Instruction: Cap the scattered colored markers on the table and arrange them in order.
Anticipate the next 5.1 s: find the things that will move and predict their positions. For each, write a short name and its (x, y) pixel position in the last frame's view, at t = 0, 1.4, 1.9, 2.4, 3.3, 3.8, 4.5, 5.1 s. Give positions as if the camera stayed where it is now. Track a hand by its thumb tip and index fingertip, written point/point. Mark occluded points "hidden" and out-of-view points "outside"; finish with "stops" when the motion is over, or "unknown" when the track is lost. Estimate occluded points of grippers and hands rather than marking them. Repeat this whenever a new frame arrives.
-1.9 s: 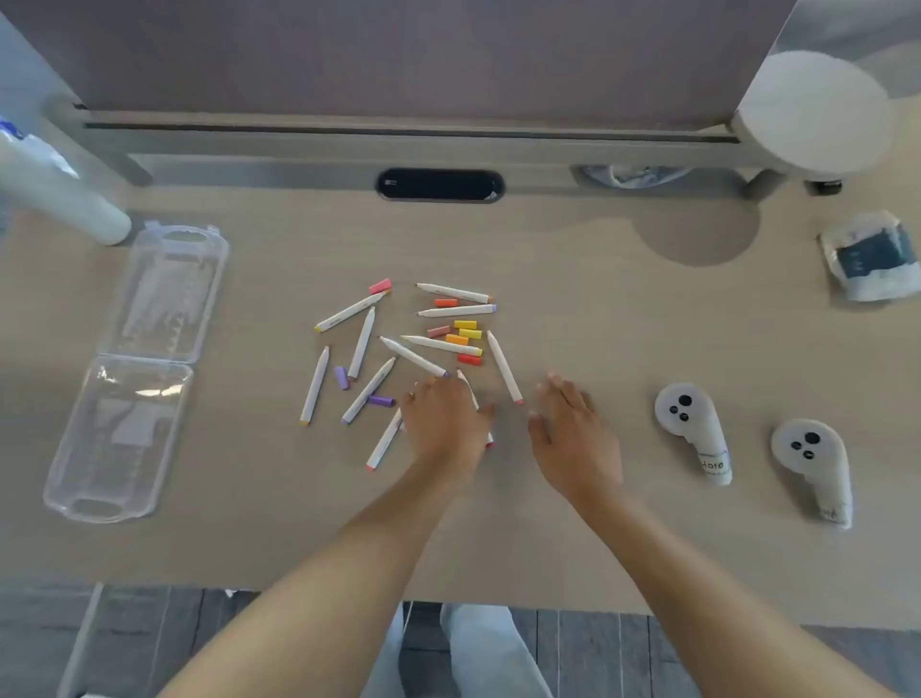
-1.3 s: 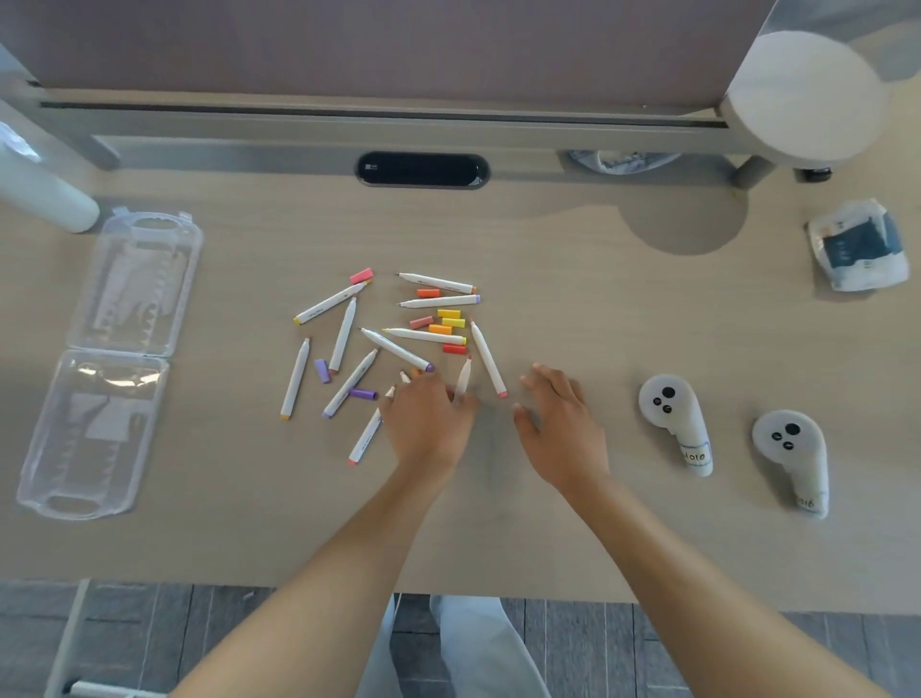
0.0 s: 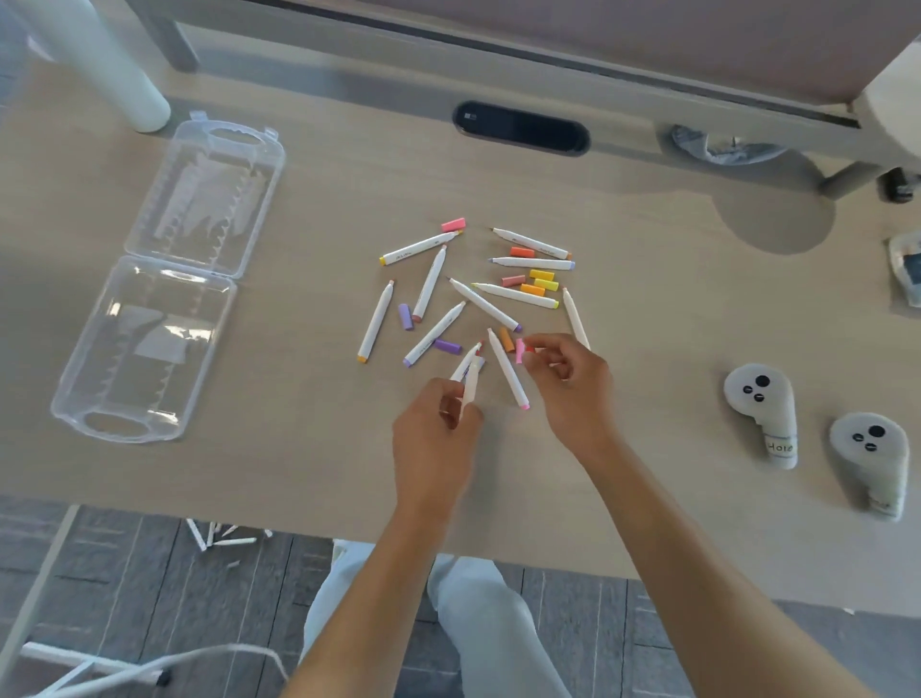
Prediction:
white marker with red end: (471, 386) (468, 587) (477, 484) (548, 424) hidden hidden (549, 418) (549, 418)
red marker cap: (528, 345) (492, 556) (500, 452) (547, 375) hidden hidden (533, 371) (533, 371)
white marker with orange-red end: (462, 367) (462, 367) (462, 367) (456, 375) (428, 375) (370, 362) (463, 317) (455, 303)
orange-red marker cap: (522, 252) (522, 252) (522, 252) (522, 252) (522, 252) (522, 252) (522, 252) (504, 259)
left hand: (470, 406)/(472, 400) (460, 585)/(471, 592) (476, 501)/(481, 495) (451, 403)/(452, 377) (423, 402)/(431, 395) (362, 390)/(369, 383) (451, 334)/(465, 328) (446, 320)/(456, 312)
right hand: (532, 355)/(526, 343) (509, 558)/(507, 547) (503, 456)/(502, 444) (542, 371)/(546, 369) (500, 380)/(496, 373) (464, 371)/(460, 371) (537, 305)/(535, 291) (505, 257)/(503, 252)

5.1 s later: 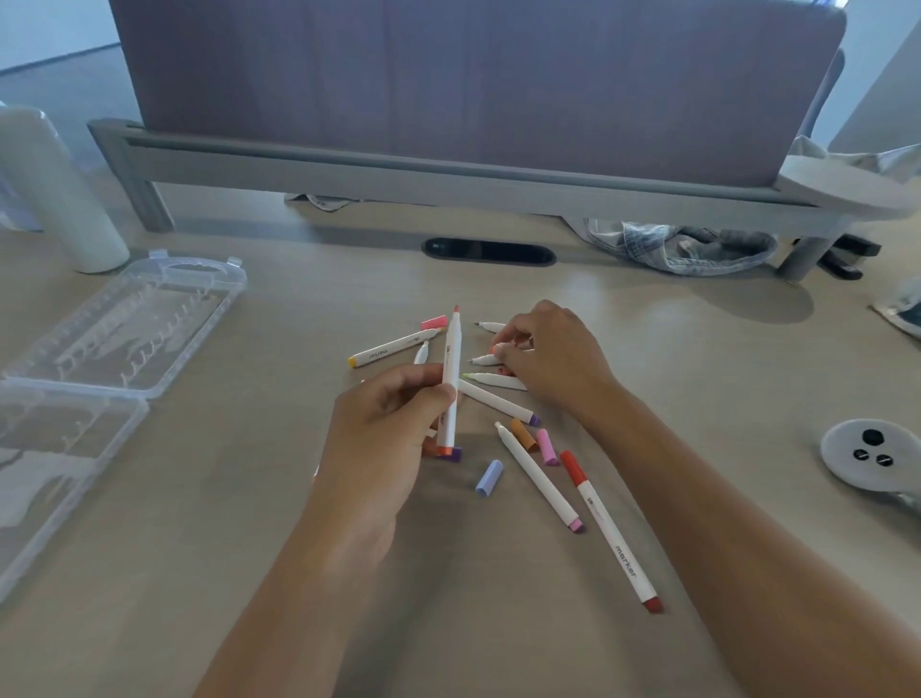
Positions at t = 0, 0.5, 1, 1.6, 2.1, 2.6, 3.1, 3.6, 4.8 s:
white marker with orange-red end: (450, 380) (435, 387) (432, 403) (502, 547) (507, 541) (499, 545) (512, 539) (603, 505) (603, 505)
orange-red marker cap: (497, 352) (482, 359) (479, 334) (564, 493) (577, 498) (535, 523) (542, 506) hidden (564, 446)
left hand: (444, 388)/(456, 372) (427, 393)/(440, 377) (420, 410)/(440, 383) (496, 592)/(522, 558) (491, 613)/(520, 586) (488, 604)/(510, 580) (512, 598)/(529, 584) (462, 528)/(469, 518) (513, 413)/(499, 402)
right hand: (500, 342)/(496, 341) (489, 354)/(484, 352) (485, 336)/(476, 331) (579, 494)/(572, 486) (600, 478)/(580, 470) (554, 502)/(541, 495) (531, 515)/(528, 497) (578, 417)/(568, 406) (594, 437)/(582, 418)

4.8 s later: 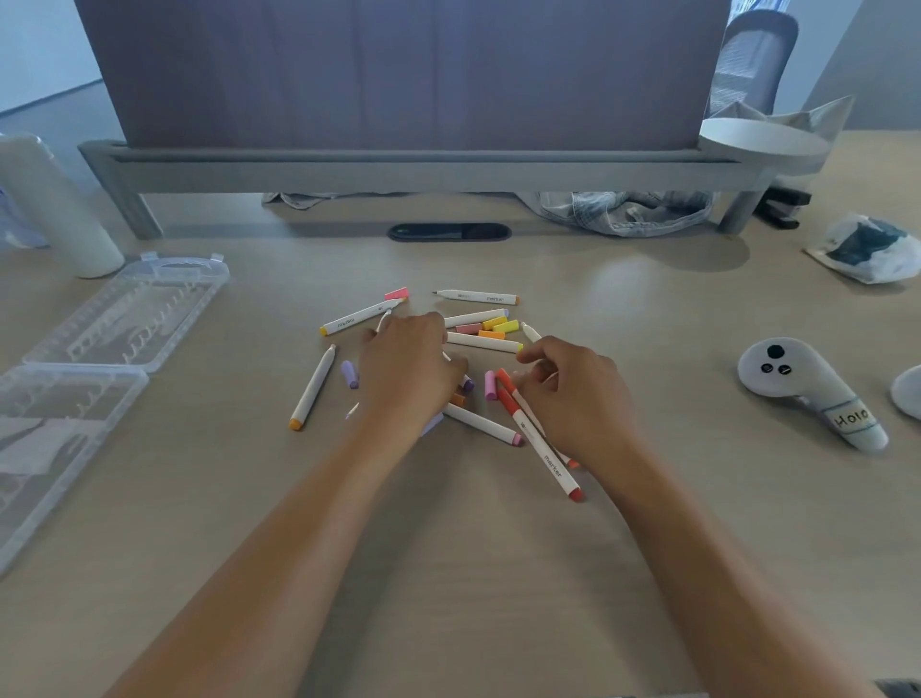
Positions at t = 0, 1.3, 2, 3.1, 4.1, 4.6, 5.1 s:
white marker with dark purple end: (452, 366) (320, 414) (363, 446) (403, 508) (455, 521) (445, 525) (445, 525)
dark purple marker cap: (401, 396) (401, 396) (414, 379) (432, 451) (445, 449) stops
left hand: (459, 357)/(448, 350) (320, 413)/(328, 436) (358, 451)/(369, 440) (400, 513)/(413, 504) (373, 458)/(374, 452) (328, 418)/(319, 400) (385, 374)/(378, 366)
right hand: (529, 370)/(520, 357) (415, 388)/(413, 375) (424, 363)/(398, 357) (445, 432)/(435, 420) (453, 432)/(457, 429) (427, 387)/(427, 385) (448, 375)/(447, 368)

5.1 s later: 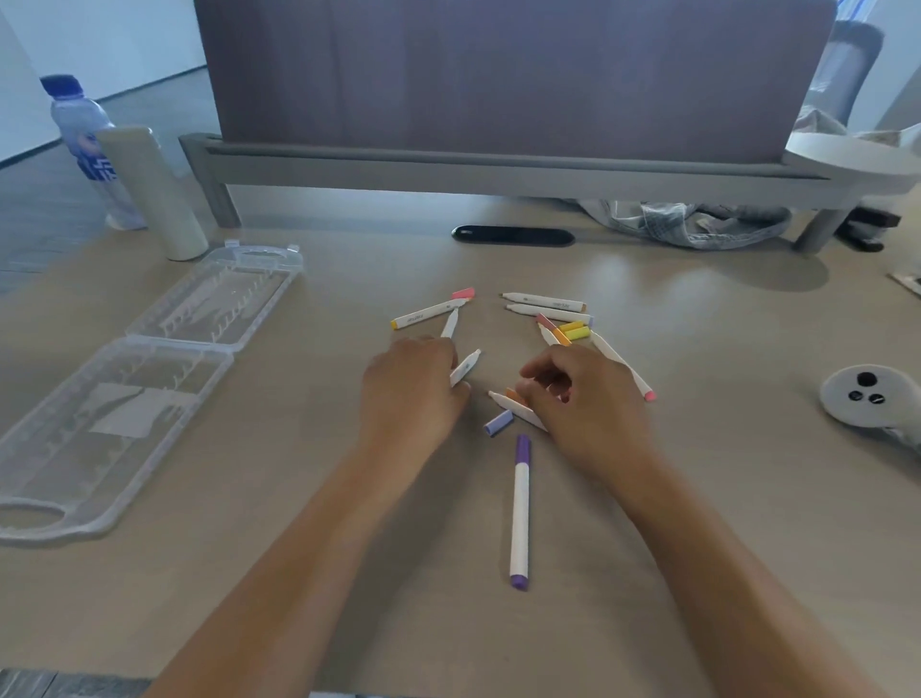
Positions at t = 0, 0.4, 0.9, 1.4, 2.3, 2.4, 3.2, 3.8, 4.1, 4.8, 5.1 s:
white marker with lavender end: (460, 370) (462, 370) (384, 386) (400, 408) (349, 388) (352, 388) (455, 447) (485, 465) (463, 464) (421, 417) (413, 426)
lavender marker cap: (418, 370) (418, 370) (418, 370) (418, 370) (412, 368) (415, 365) (512, 424) (526, 438) (497, 441) (443, 396) (444, 395)
pale blue marker cap: (498, 423) (498, 423) (498, 423) (463, 426) stops
left hand: (459, 371)/(452, 362) (451, 372)/(446, 378) (373, 398)/(383, 402) (390, 400)/(397, 398) (329, 382)/(336, 380) (334, 385)/(338, 382) (438, 469)/(461, 465) (472, 491)/(490, 480) (445, 484)/(466, 478) (415, 424)/(420, 421) (473, 409)/(472, 391)
right hand: (524, 377)/(523, 370) (526, 374)/(523, 372) (512, 409)/(496, 404) (468, 420)/(463, 409) (404, 361)/(417, 364) (406, 360)/(418, 364) (526, 424)/(504, 421) (531, 439)/(529, 436) (505, 436)/(489, 448) (628, 407)/(616, 416) (635, 415)/(626, 415)

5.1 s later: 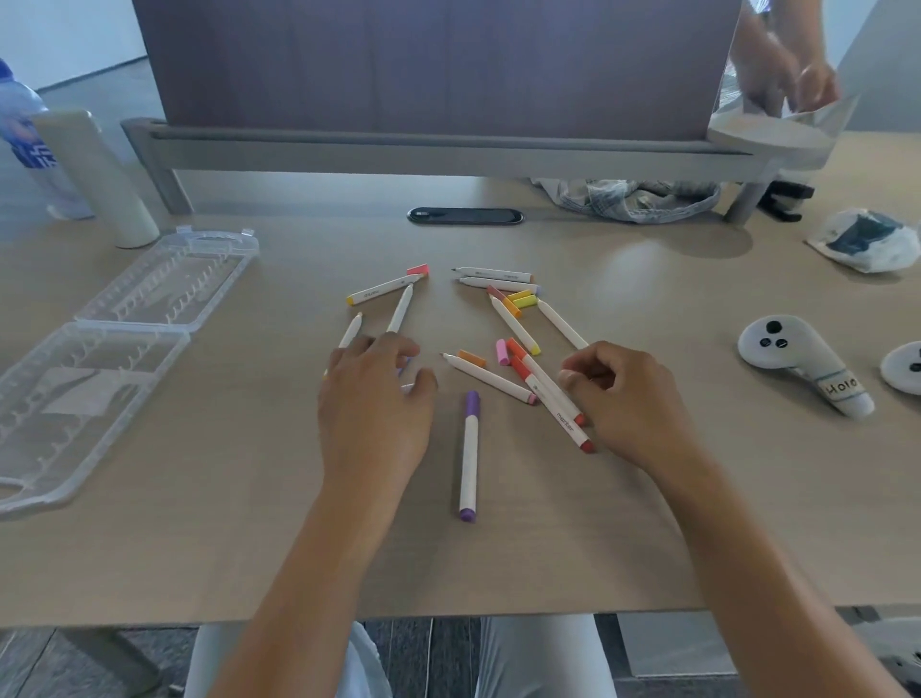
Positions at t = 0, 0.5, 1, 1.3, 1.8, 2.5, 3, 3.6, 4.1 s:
white marker with pale blue end: (498, 284) (498, 284) (498, 284) (498, 284) (496, 278) (531, 296) (531, 264) (476, 249) (331, 396)
white marker with brownish orange end: (494, 273) (494, 273) (494, 273) (494, 273) (494, 273) (518, 273) (533, 258) stops
left hand: (420, 367)/(420, 351) (460, 388)/(466, 381) (486, 328)/(479, 317) (482, 286)/(481, 278) (480, 277)/(491, 267) (518, 269)/(499, 270) (539, 263)/(508, 272) (474, 251)/(474, 270) (330, 403)/(332, 398)
right hand: (570, 367)/(564, 368) (542, 391)/(539, 393) (549, 345)/(549, 344) (549, 294)/(544, 287) (519, 274)/(515, 274) (586, 281)/(581, 286) (588, 283)/(585, 293) (540, 297)/(531, 302) (433, 383)/(428, 382)

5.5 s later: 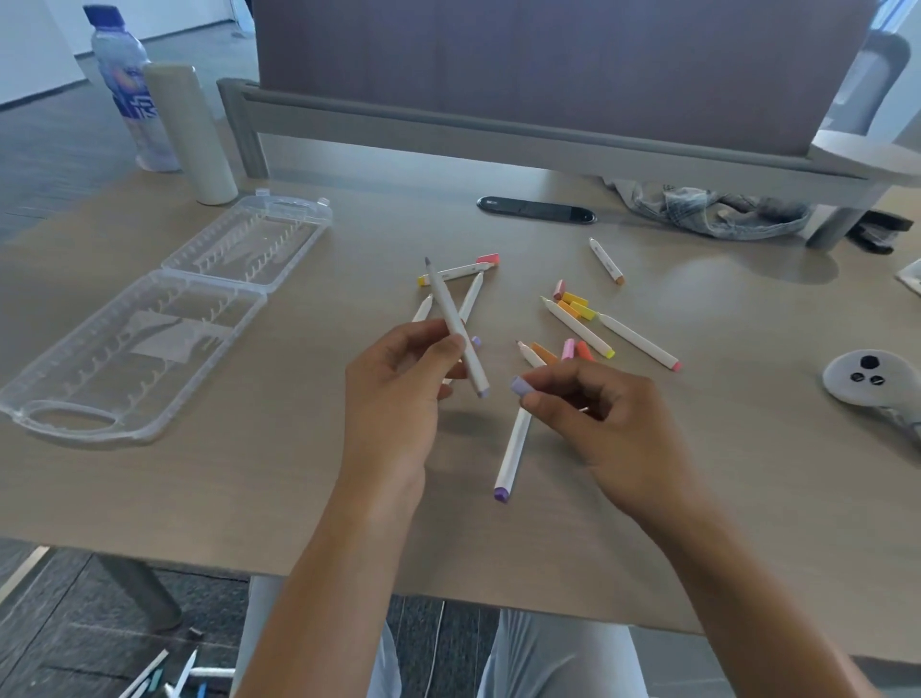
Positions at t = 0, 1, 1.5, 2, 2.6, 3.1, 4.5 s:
white marker with pale blue end: (456, 327) (497, 409) (530, 413) (461, 427) (458, 443) (473, 429) (477, 420)
pale blue marker cap: (521, 387) (546, 383) (563, 363) (489, 338) (499, 358) (522, 344) (498, 353)
left hand: (456, 342)/(465, 330) (479, 418)/(503, 400) (515, 430)/(529, 417) (453, 422)/(464, 409) (465, 442)/(467, 427) (438, 428)/(466, 424) (368, 407)/(372, 392)
right hand: (529, 394)/(518, 382) (580, 384)/(557, 371) (588, 362)/(573, 364) (500, 337)/(485, 331) (500, 364)/(494, 351) (516, 366)/(515, 347) (483, 354)/(499, 351)

